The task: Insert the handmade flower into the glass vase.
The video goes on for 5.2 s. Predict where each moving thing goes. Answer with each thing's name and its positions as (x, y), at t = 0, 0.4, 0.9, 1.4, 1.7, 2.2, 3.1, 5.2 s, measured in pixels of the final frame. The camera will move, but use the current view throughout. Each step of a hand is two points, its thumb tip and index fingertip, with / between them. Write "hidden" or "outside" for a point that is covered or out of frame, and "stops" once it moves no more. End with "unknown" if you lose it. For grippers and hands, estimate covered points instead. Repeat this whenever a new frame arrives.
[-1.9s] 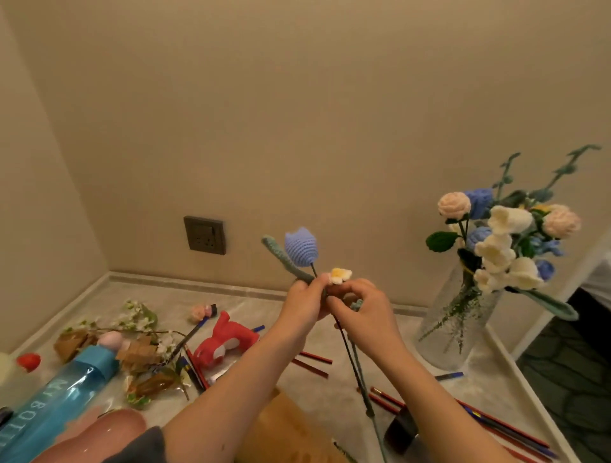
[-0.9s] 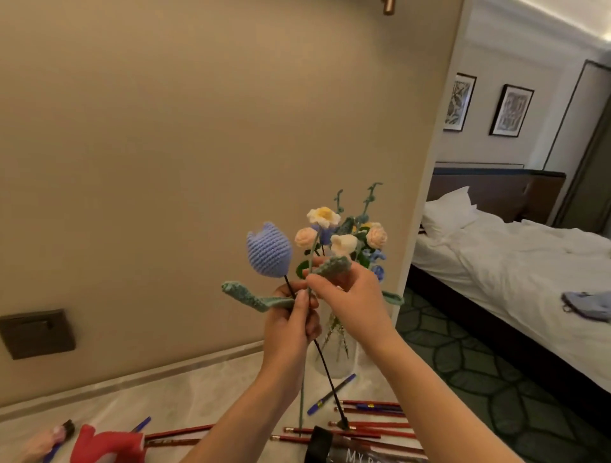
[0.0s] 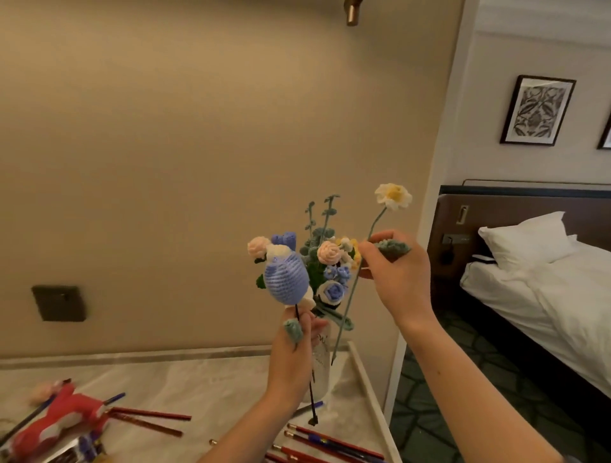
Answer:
blue crochet tulip: (286, 278) (279, 280) (269, 280) (268, 279) (266, 277) (275, 269) (271, 230) (377, 218)
white crochet daisy: (393, 196) (418, 208) (346, 233) (336, 243) (328, 276) (324, 278) hidden (252, 256)
left hand: (310, 312)/(310, 306) (304, 313)/(314, 307) (305, 306)/(310, 295) (302, 305)/(309, 297) (296, 306)/(304, 300) (293, 304)/(299, 310) (274, 305)/(269, 289) (316, 292)/(296, 279)
right hand: (361, 240)/(364, 246) (374, 238)/(378, 243) (332, 251)/(336, 247) (321, 261)/(324, 265) (312, 286)/(321, 279) (332, 280)/(343, 258) (260, 262)/(258, 271) (368, 246)/(363, 249)

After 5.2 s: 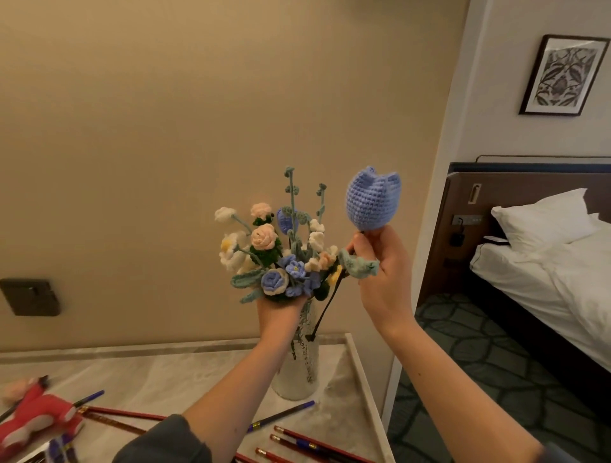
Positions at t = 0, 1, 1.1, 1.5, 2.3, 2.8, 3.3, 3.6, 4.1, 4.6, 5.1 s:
blue crochet tulip: (372, 200) (322, 214) (329, 231) (337, 260) (340, 258) (354, 259) (379, 256) (362, 249) (247, 203) outside outside
white crochet daisy: (229, 245) (228, 232) (228, 240) (228, 240) (228, 240) (240, 240) (269, 235) (243, 238) (61, 193) outside outside
glass vase with crochet bouquet: (300, 353) (295, 351) (295, 351) (295, 351) (295, 351) (301, 348) (322, 337) (316, 340) (179, 329) outside outside
left hand: (304, 286)/(282, 270) (293, 280)/(279, 269) (292, 283)/(280, 272) (295, 292)/(277, 277) (280, 317)/(272, 304) (279, 307)/(281, 306) (303, 299)/(304, 298) (292, 298)/(292, 296) (148, 284)/(162, 275) outside outside
right hand: (359, 234)/(353, 238) (318, 238)/(317, 242) (323, 253)/(327, 259) (325, 281)/(327, 270) (294, 336)/(321, 305) (297, 328)/(304, 302) (317, 316)/(332, 290) (305, 318)/(317, 295) (164, 308)/(192, 267) outside outside

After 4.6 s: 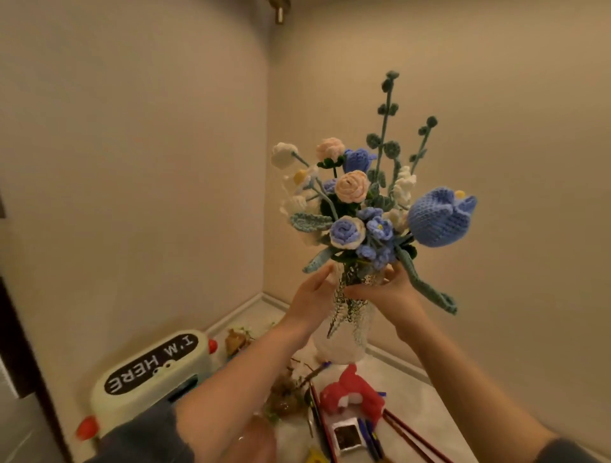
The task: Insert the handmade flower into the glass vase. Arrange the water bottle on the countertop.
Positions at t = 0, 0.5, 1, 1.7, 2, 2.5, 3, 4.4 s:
blue crochet tulip: (440, 218) (325, 206) (310, 212) (298, 223) stops
white crochet daisy: (302, 179) (234, 179) (233, 189) (229, 202) (226, 209) stops
glass vase with crochet bouquet: (347, 314) (280, 276) (272, 275) (263, 290) (265, 289) (269, 296) (270, 290) (270, 296)
left hand: (337, 272)/(338, 260) (266, 259)/(273, 242) (287, 325)/(292, 327) (283, 320)/(264, 326) (275, 310)/(261, 317) (268, 298)/(252, 283) (270, 298)/(260, 294) (235, 382)/(233, 330)
right hand: (343, 291)/(363, 267) (270, 253)/(280, 236) (266, 256)/(275, 238) (256, 269)/(265, 252) (257, 269)/(264, 253) (260, 270)/(265, 253) (274, 286)/(294, 273) (267, 382)/(266, 372)

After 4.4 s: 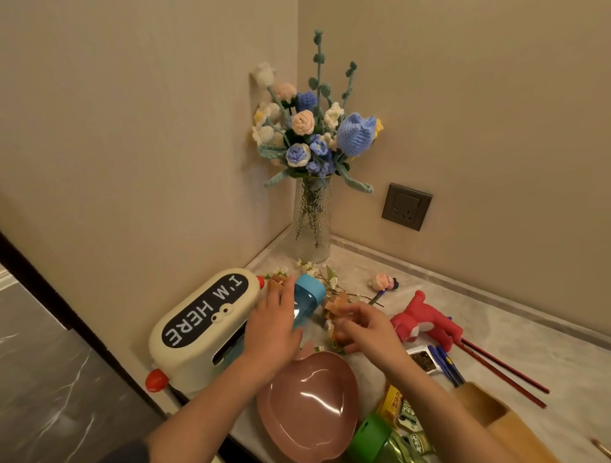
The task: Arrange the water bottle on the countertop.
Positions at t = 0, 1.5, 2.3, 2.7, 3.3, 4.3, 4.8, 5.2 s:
blue water bottle: (298, 305) outside outside outside outside outside outside outside
left hand: (302, 323)/(291, 270) outside outside outside outside outside outside outside
right hand: (340, 323)/(336, 312) outside outside outside outside outside outside outside

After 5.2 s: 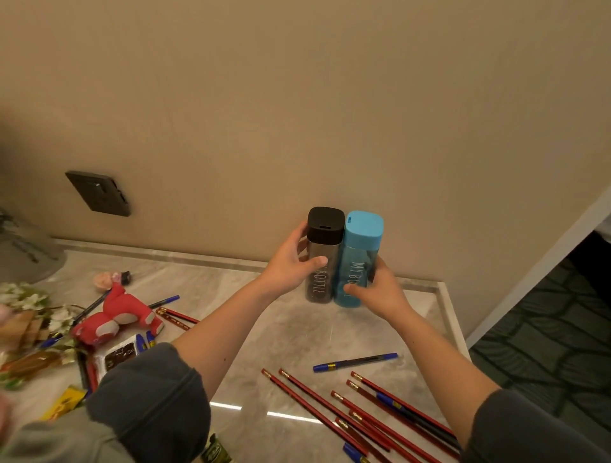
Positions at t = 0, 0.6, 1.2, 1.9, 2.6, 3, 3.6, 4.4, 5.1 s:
black water bottle: (323, 255) (325, 257) (325, 257) (325, 257) (325, 257) (325, 257) (325, 257) (319, 256) (305, 254)
green water bottle: outside outside outside outside outside (255, 359) (404, 263) (393, 265) (375, 262)
left hand: (325, 260)/(312, 225) (294, 282)/(279, 233) (122, 381)/(127, 356) outside (69, 389)/(91, 335) (285, 340)/(269, 285) (320, 259)/(313, 234) (325, 272)/(303, 249) (310, 275)/(282, 250)
right hand: (345, 287)/(358, 254) (341, 309)/(382, 271) (167, 387)/(182, 345) outside/(5, 438) (77, 369)/(75, 339) (284, 339)/(289, 294) (396, 268)/(417, 237) (378, 297)/(399, 263) (359, 299)/(387, 262)

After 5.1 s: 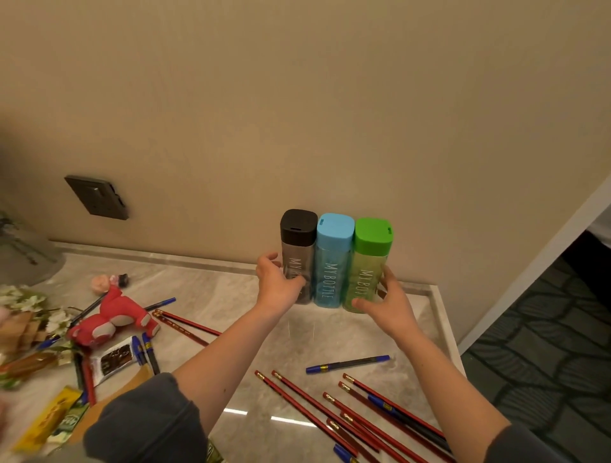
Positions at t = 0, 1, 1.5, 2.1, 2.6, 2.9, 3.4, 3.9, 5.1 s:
green water bottle: (366, 265) (375, 255) stops
bamboo holder: (115, 396) outside outside (376, 358) (427, 305) (426, 285) (427, 276) stops
left hand: (303, 278)/(276, 254) (107, 435)/(78, 407) (92, 410)/(107, 407) (375, 346)/(373, 336) (425, 312)/(429, 300) (399, 274)/(420, 267) (398, 305)/(414, 302) (395, 286)/(409, 278) (305, 293)/(289, 268)
right hand: (351, 302)/(379, 265) (124, 434)/(165, 388) (113, 408)/(156, 372) (410, 307)/(404, 314) (458, 286)/(462, 269) (459, 271)/(458, 258) (459, 265)/(457, 254) (461, 246)/(491, 230) (338, 324)/(345, 308)

